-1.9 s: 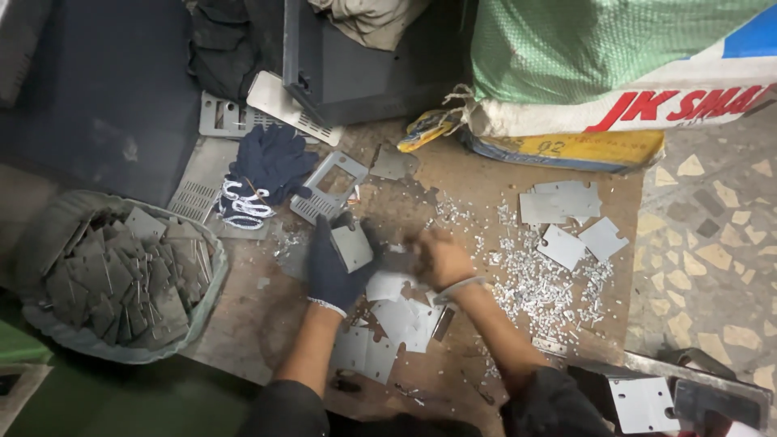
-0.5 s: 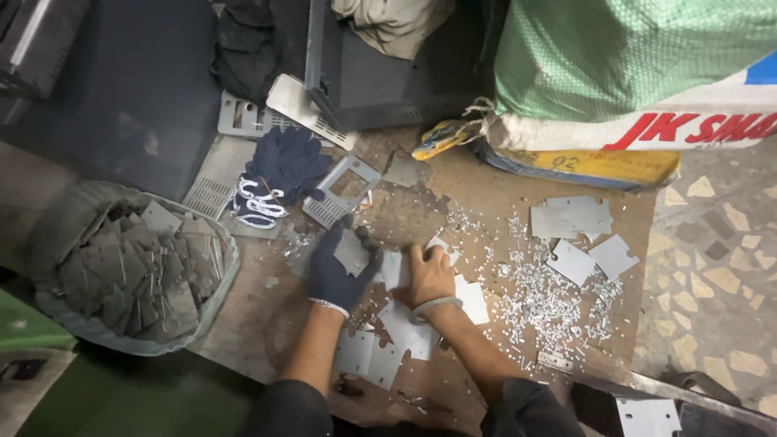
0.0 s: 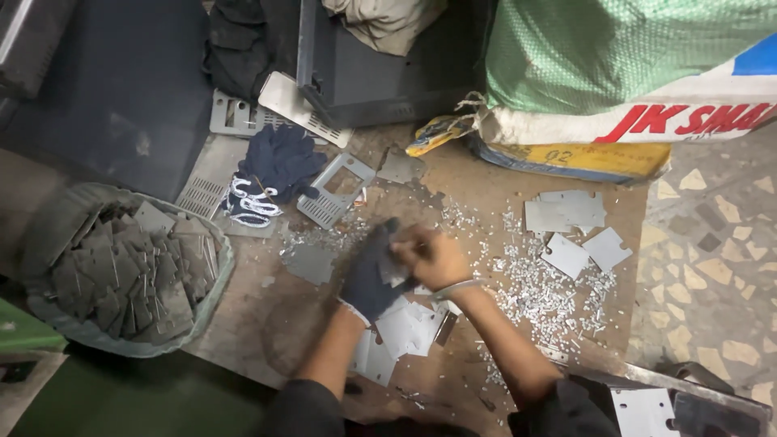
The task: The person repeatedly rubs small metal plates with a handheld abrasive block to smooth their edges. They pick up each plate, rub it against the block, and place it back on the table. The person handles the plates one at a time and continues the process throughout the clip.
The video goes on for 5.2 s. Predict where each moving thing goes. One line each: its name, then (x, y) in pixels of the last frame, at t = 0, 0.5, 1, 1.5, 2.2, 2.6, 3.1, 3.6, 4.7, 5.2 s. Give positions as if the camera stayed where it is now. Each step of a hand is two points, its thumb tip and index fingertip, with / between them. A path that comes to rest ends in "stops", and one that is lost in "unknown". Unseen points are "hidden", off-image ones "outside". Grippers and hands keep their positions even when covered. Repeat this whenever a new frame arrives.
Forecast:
small stack of metal plates: (391, 263) (365, 252) (374, 261) (387, 254) (393, 251) (376, 252) (376, 259) (377, 253) (387, 266) (355, 247)
notched metal plate: hidden (424, 243) (422, 238) (388, 251) hidden hidden hidden hidden hidden hidden
left hand: (382, 234)/(393, 222) (356, 224)/(362, 226) (368, 240)/(369, 231) (385, 242)/(385, 227) (375, 238)/(393, 229) (365, 226)/(370, 220) (367, 234)/(370, 232) (381, 239)/(372, 223) (365, 232)/(395, 232) (341, 219)/(351, 218)
right hand: (398, 248)/(402, 243) (422, 265)/(441, 228) (415, 256)/(447, 220) (422, 232)/(427, 232) (425, 247)/(415, 247) (423, 275)/(454, 239) (425, 272)/(461, 241) (442, 239)/(445, 234) (418, 257)/(412, 255) (419, 323)/(399, 299)

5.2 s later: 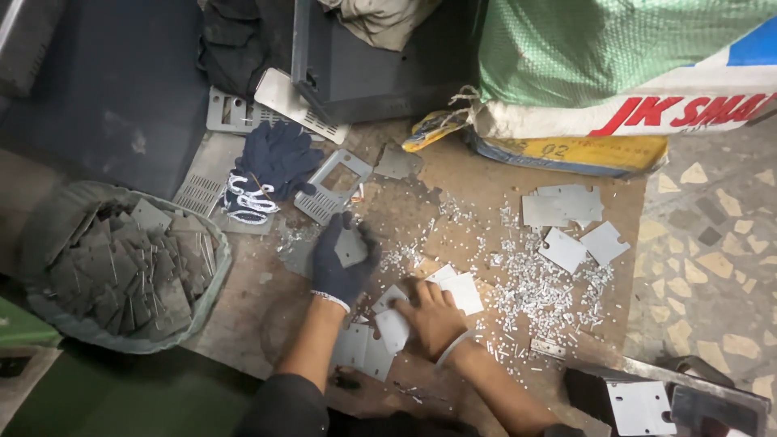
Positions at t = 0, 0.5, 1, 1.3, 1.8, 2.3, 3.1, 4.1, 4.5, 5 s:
small stack of metal plates: (351, 248) (391, 259) (362, 253) (369, 256) (385, 258) (377, 257) (374, 259) (362, 247) (349, 250) (397, 265)
notched metal plate: (376, 358) (376, 358) (376, 358) (376, 358) (376, 358) (376, 358) (376, 358) (376, 358) (374, 346) (402, 262)
notched metal plate: hidden hidden hidden (417, 327) (417, 327) (417, 327) (412, 334) (355, 235) hidden hidden
notched metal plate: (392, 328) (394, 253) hidden hidden hidden hidden hidden hidden hidden hidden
notched metal plate: hidden hidden (390, 307) (413, 254) (383, 250) hidden hidden hidden hidden hidden
notched metal plate: hidden hidden hidden (418, 299) (418, 299) (433, 264) hidden hidden hidden hidden
left hand: (336, 220)/(346, 218) (370, 227)/(397, 232) (349, 224)/(358, 226) (354, 226)/(366, 229) (385, 241)/(395, 226) (361, 230)/(374, 225) (356, 234)/(369, 231) (361, 239)/(355, 213) (346, 242)/(340, 217) (385, 235)/(401, 228)
right hand: (417, 323)/(396, 299) (423, 274)/(418, 266) (393, 328)/(407, 284) (430, 261)/(433, 238) (439, 272)/(426, 247) (448, 262)/(453, 266) (429, 342)/(401, 308) (389, 332)/(394, 300) (388, 365)/(405, 317) (421, 256)/(429, 247)

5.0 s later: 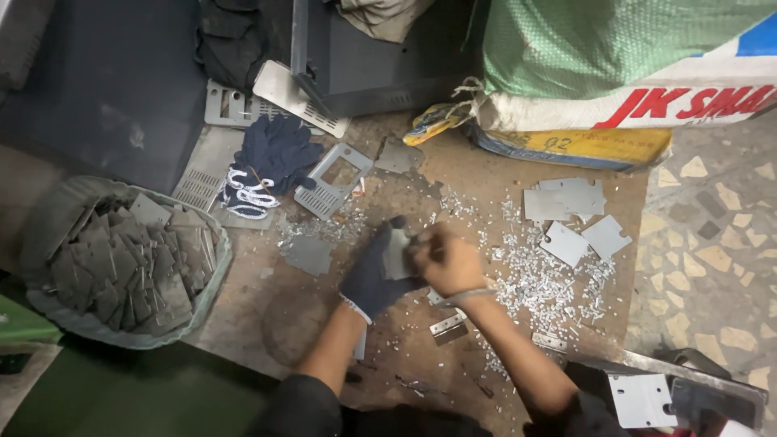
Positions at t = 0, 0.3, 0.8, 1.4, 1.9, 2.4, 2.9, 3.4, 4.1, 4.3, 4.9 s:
small stack of metal plates: (397, 256) (361, 233) (351, 231) (389, 245) (360, 228) (364, 227) (369, 231) (367, 231) (357, 231) (375, 241) (264, 221)
notched metal plate: (359, 344) (359, 344) (359, 344) (350, 343) (342, 342) (340, 340) (340, 348) (347, 343) (382, 289) (392, 245) hidden
left hand: (385, 226)/(401, 220) (363, 215)/(372, 209) (327, 202)/(343, 201) (376, 216)/(382, 219) (343, 201)/(352, 201) (346, 201)/(356, 202) (354, 203)/(363, 203) (350, 204)/(360, 203) (341, 204)/(352, 201) (361, 212)/(374, 211) (237, 195)/(255, 188)
right hand: (422, 248)/(429, 239) (395, 285)/(390, 280) (363, 344)/(361, 311) (372, 345)/(375, 313) (366, 361)/(373, 317) (364, 363)/(372, 315) (359, 365)/(362, 309) (358, 368)/(365, 314) (409, 280)/(415, 268) (415, 242)/(422, 228) (328, 258)/(339, 228)

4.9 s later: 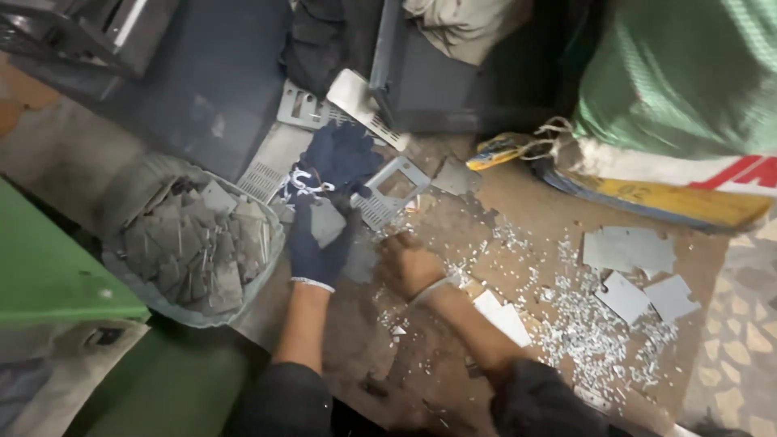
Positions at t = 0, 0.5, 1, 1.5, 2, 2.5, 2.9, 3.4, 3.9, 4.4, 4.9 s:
small stack of metal plates: (325, 223) (328, 237) (425, 263) (462, 279) (447, 281) (455, 281) (475, 284) (444, 274) (443, 275) (491, 298) (558, 385)
notched metal plate: (361, 260) (361, 265) (498, 274) (516, 274) hidden hidden hidden hidden hidden hidden hidden
notched metal plate: (510, 324) (510, 324) (510, 324) (510, 324) (510, 317) (515, 294) (485, 277) hidden hidden hidden hidden
notched metal plate: (487, 306) (487, 306) (487, 306) (487, 306) (487, 306) (487, 306) (487, 306) (472, 317) (510, 278) (487, 274) (474, 265)
left hand: (306, 195)/(323, 191) (309, 211)/(320, 211) (414, 236)/(424, 239) (451, 252)/(466, 252) (442, 248)/(447, 253) (452, 254)/(458, 255) (489, 303)/(481, 275) (448, 249)/(446, 242) (443, 249)/(442, 245) (490, 274)/(502, 270) (567, 376)/(579, 356)
right hand: (375, 267)/(388, 240) (374, 281)/(382, 267) (503, 296)/(493, 300) (509, 300)/(508, 296) (505, 302)/(525, 281) (504, 290)/(519, 278) (512, 276)/(512, 280) (473, 311)/(488, 283) (554, 291)/(561, 288) (510, 322)/(521, 307) (545, 406)/(602, 336)

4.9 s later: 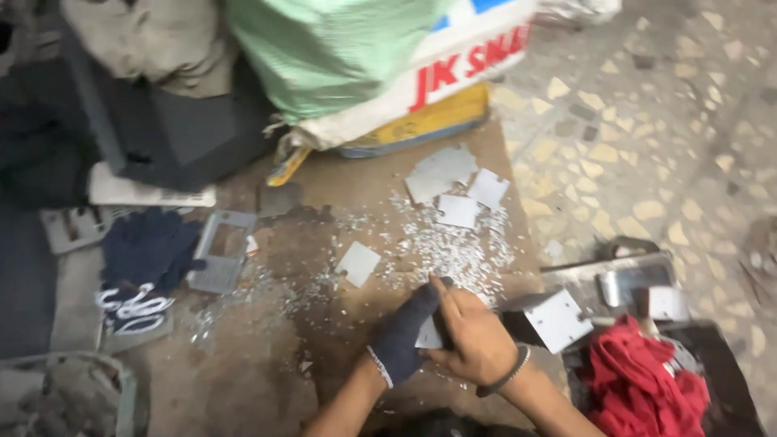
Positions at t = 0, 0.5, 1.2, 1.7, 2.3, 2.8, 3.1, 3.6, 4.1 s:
small stack of metal plates: (431, 331) (589, 394) (590, 362) hidden hidden hidden hidden (609, 363) (616, 366)
tall stack of metal plates: (557, 320) (557, 320) (557, 320) (577, 328) (574, 321) (577, 316) (576, 317) (584, 322) (590, 326)
small batch of metal plates: hidden hidden hidden (594, 336) (601, 322) (599, 318) (608, 323) (666, 380) (605, 365)
left hand: (439, 317)/(443, 293) (578, 370)/(581, 355) (578, 305)/(570, 287) (621, 303)/(609, 288) (610, 297)/(601, 290) (605, 286)/(603, 291) (597, 282)/(599, 290) (585, 284)/(589, 286) (592, 296)/(583, 297)
right hand: (426, 357)/(434, 273) (575, 431)/(596, 349) (566, 365)/(629, 339) (561, 365)/(623, 335) (567, 355)/(655, 302) (576, 332)/(653, 302) (587, 341)/(651, 308) (635, 391)/(710, 366) (577, 372)/(651, 352)

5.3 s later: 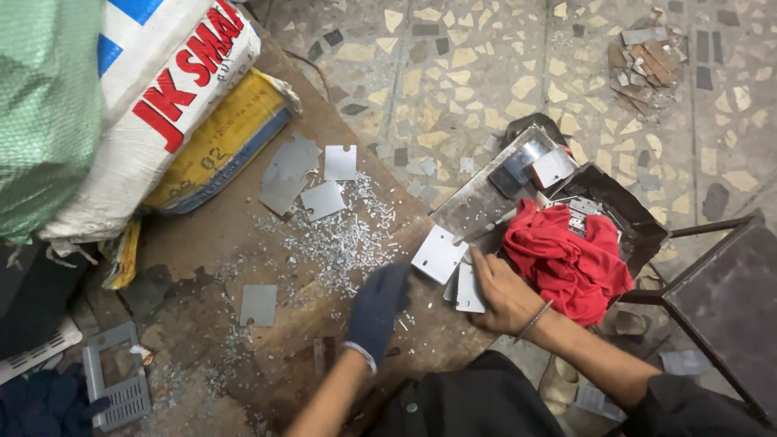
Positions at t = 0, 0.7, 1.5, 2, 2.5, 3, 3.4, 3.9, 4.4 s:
small stack of metal plates: (469, 288) (473, 285) (486, 295) (481, 287) (485, 282) (481, 292) stops
left hand: (395, 273)/(407, 271) (455, 315)/(451, 265) (476, 317)/(470, 307) (492, 316)/(468, 282) (498, 303)/(478, 276) (451, 302)/(439, 291) (421, 235)/(419, 230) (425, 248)/(429, 242) (423, 247)/(427, 239)
right hand: (472, 309)/(474, 244) (481, 283)/(490, 268) (480, 282)/(477, 261) (485, 278)/(480, 278) (487, 279)/(494, 268) (491, 249)/(495, 228) (436, 255)/(460, 253) (425, 250)/(441, 233) (436, 248)/(434, 222)

